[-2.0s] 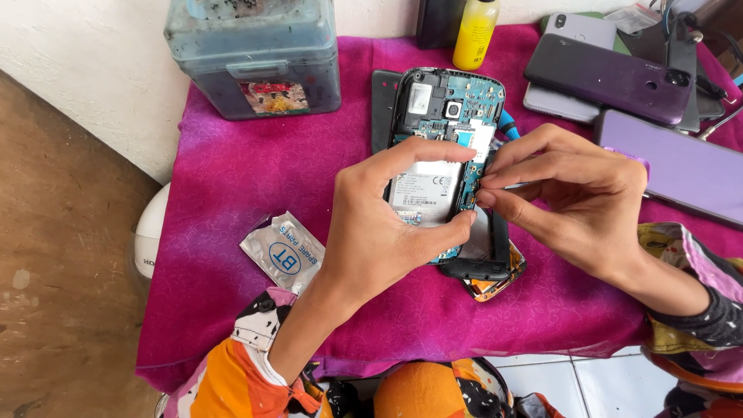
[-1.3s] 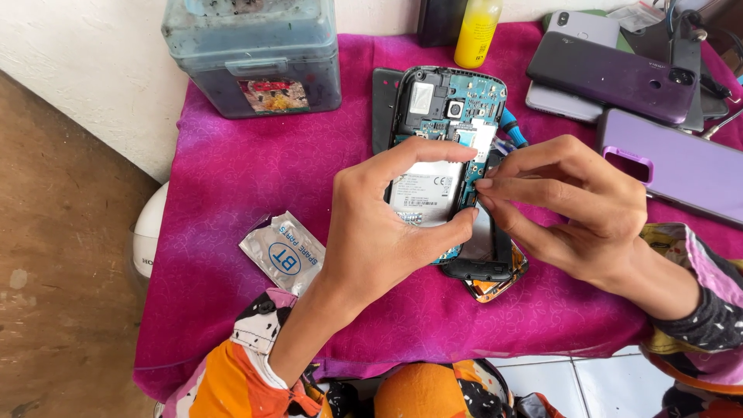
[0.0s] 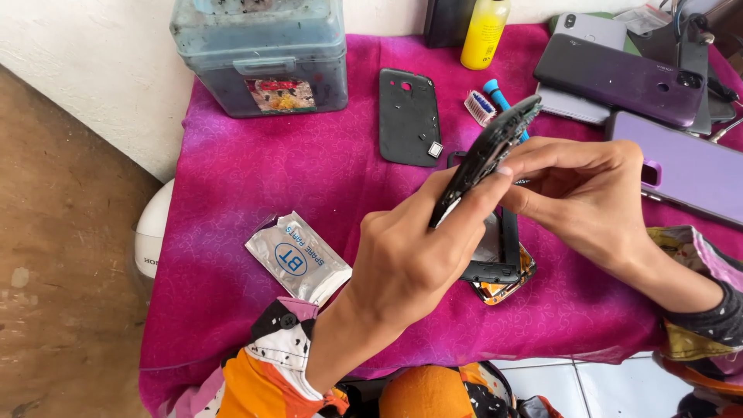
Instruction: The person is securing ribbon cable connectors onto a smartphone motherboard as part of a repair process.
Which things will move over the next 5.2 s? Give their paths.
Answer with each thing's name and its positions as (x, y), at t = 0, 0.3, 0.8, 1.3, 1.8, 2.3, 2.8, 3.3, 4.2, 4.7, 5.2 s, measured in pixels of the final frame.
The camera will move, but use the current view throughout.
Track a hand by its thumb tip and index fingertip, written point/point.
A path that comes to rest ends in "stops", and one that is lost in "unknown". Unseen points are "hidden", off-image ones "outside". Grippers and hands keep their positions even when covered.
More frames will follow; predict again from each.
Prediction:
opened smartphone with exposed blue motherboard: (478, 170) (463, 164) (465, 164) (443, 162) (447, 163) (451, 166) (453, 168) (455, 173) (448, 152) (448, 145) (450, 152)
left hand: (475, 198)/(505, 174) (461, 195)/(487, 161) (461, 190)/(488, 167) (459, 192)/(472, 155) (467, 188)/(478, 154) (480, 194)/(483, 155) (485, 204)/(488, 157) (498, 219)/(486, 156) (461, 159)/(415, 58) (468, 242)/(427, 100) (474, 233)/(440, 110)
right hand: (497, 187)/(502, 173) (484, 189)/(479, 172) (483, 202)/(476, 188) (482, 210)/(476, 195) (490, 204)/(493, 184) (490, 196)/(495, 184) (495, 197)/(498, 185) (498, 194)/(507, 180) (486, 235)/(471, 174) (489, 229)/(473, 176) (487, 231)/(469, 182)

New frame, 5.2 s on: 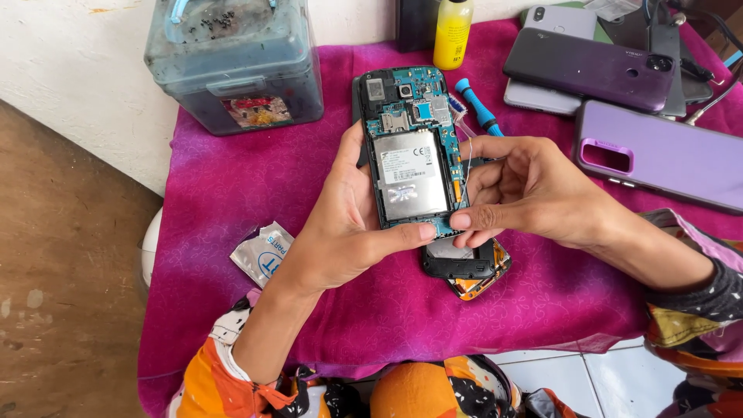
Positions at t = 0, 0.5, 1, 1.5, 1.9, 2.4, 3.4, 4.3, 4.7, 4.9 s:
opened smartphone with exposed blue motherboard: (413, 154) (412, 153) (402, 158) (404, 166) (408, 167) (411, 169) (405, 167) stops
left hand: (436, 231)/(400, 115) (444, 219)/(400, 113) (436, 183)/(389, 121) (443, 194)/(391, 122) (448, 197)/(398, 122) (448, 199)/(402, 122) (443, 194)/(388, 115) stops
right hand: (456, 228)/(438, 182) (458, 218)/(445, 178) (441, 230)/(433, 197) (459, 184)/(448, 155) (460, 186)/(451, 148) (463, 173)/(457, 147) (464, 185)/(449, 133) (456, 189)/(456, 143) (458, 189)/(455, 159) (455, 190)/(447, 157)

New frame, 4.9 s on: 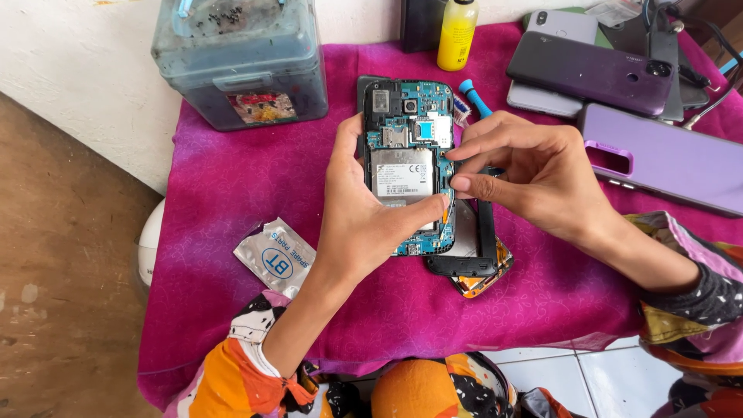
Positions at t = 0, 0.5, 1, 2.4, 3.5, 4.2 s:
opened smartphone with exposed blue motherboard: (410, 167) (417, 174) (416, 174) (405, 168) (401, 159) (395, 156)
left hand: (446, 194)/(397, 117) (451, 208)/(409, 122) (448, 209)/(411, 121) (443, 196)/(395, 118) (443, 185)/(383, 103) (439, 179)/(379, 103)
right hand: (458, 189)/(451, 157) (464, 192)/(466, 174) (465, 184)/(467, 168) (459, 200)/(457, 169) (453, 194)/(452, 160) (448, 204)/(445, 158)

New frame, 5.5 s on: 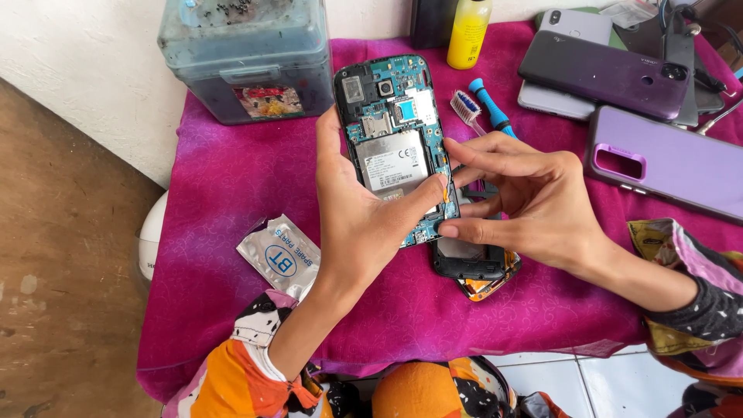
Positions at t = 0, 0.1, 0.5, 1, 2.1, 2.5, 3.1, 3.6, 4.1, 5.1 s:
opened smartphone with exposed blue motherboard: (397, 152) (397, 155) (397, 150) (396, 151) (398, 151) (405, 156) (421, 168) (419, 167) (420, 167) (406, 162)
left hand: (445, 174)/(377, 104) (441, 173)/(382, 110) (441, 173)/(373, 101) (441, 173)/(376, 102) (455, 174)/(380, 98) (460, 183)/(386, 103) (466, 201)/(412, 116) (468, 201)/(410, 113) (467, 199)/(408, 115) (460, 192)/(391, 107)
right hand: (448, 234)/(447, 145) (448, 232)/(446, 145) (447, 229)/(446, 142) (449, 228)/(444, 139) (449, 227)/(446, 141) (469, 174)/(458, 147) (470, 172)/(476, 156) (475, 172)/(475, 153) (474, 180)/(474, 158) (468, 191)/(476, 166)

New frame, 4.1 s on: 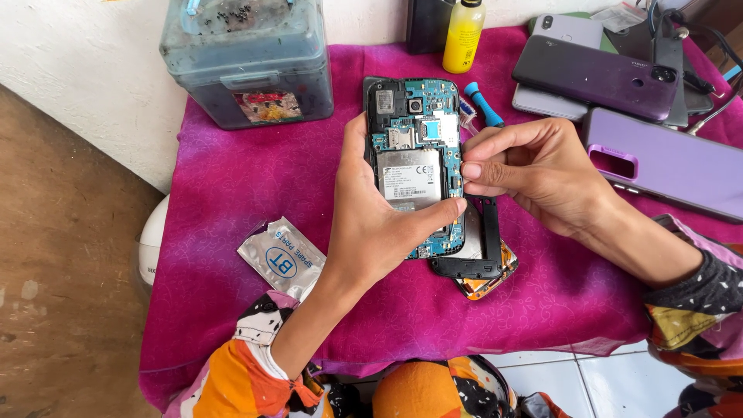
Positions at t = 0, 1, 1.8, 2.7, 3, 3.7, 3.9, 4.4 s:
opened smartphone with exposed blue motherboard: (417, 168) (403, 164) (396, 157) (353, 141) (295, 130) (311, 129) stops
left hand: (463, 199)/(405, 118) (457, 192)/(388, 110) (449, 180)/(383, 111) (409, 160)/(335, 94) (348, 138)/(275, 93) (365, 144)/(296, 93) stops
right hand: (470, 181)/(470, 159) (464, 191)/(471, 167) (446, 235)/(446, 174) (510, 120)/(511, 99) (473, 130)/(469, 125) (416, 134)/(406, 136) stops

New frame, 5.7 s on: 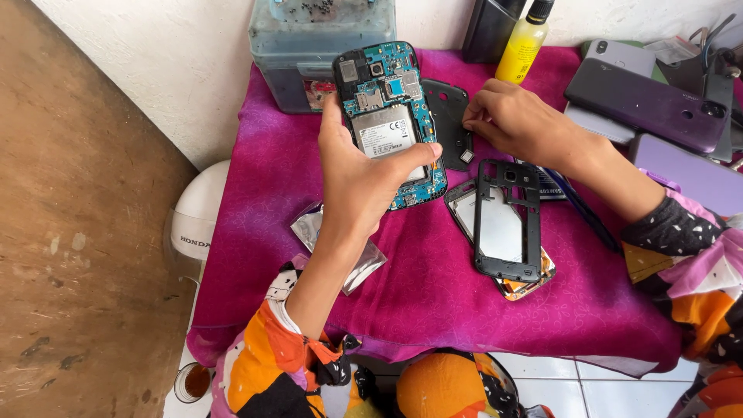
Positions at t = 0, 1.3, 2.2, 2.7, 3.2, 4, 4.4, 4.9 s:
right hand: (468, 125)/(472, 121) (473, 134)/(468, 131) (477, 132)/(467, 129) (471, 128)/(470, 127) (472, 132)/(472, 128) (473, 117)/(483, 109) (479, 159)/(477, 152) (467, 182)/(455, 173)

